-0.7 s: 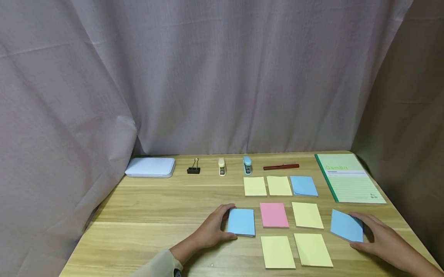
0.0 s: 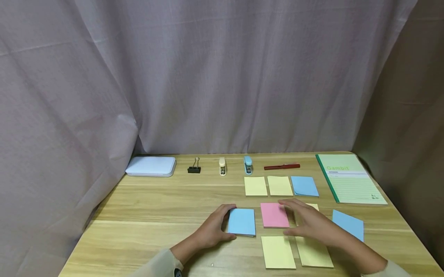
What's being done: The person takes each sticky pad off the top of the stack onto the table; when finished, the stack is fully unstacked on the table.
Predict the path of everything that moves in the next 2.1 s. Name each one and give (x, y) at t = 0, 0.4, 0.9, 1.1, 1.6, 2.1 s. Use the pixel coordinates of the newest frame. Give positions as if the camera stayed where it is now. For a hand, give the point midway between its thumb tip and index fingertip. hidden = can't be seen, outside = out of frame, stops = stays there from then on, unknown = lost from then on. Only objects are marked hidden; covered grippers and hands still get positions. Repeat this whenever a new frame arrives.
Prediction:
blue sticky note pad: (241, 221) (241, 221) (242, 221) (242, 221) (259, 223) (322, 243)
right hand: (287, 214) (257, 217) (253, 220) (253, 220) (270, 221) (330, 243)

